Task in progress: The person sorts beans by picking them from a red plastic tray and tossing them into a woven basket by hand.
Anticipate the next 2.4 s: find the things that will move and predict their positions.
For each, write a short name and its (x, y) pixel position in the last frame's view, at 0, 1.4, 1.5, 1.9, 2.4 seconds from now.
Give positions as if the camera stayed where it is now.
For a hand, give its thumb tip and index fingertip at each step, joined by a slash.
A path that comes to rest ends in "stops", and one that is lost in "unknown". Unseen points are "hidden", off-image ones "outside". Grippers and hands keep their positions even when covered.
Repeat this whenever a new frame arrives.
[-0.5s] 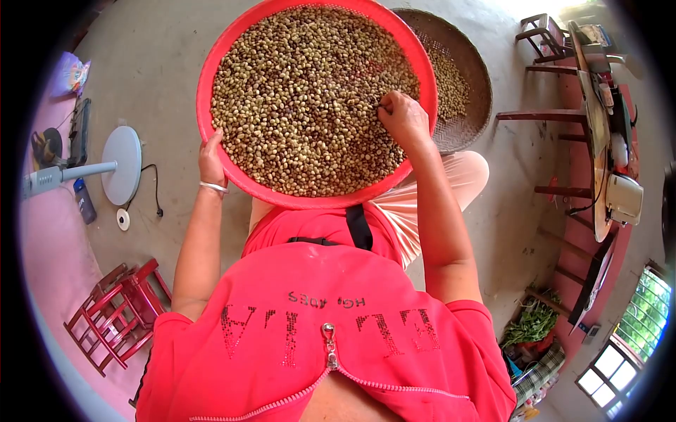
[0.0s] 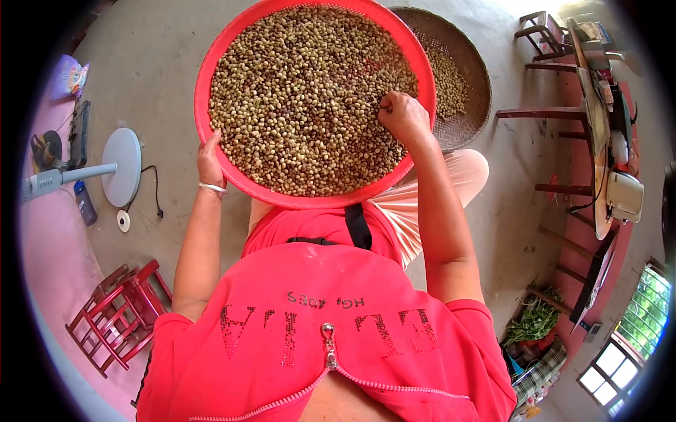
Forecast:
small handful of beans: (384, 107) (452, 101) hidden hidden hidden
right hand: (382, 112)/(385, 106) (438, 92)/(440, 89) (408, 103)/(411, 99) (390, 104)/(396, 104) (365, 108)/(372, 107)

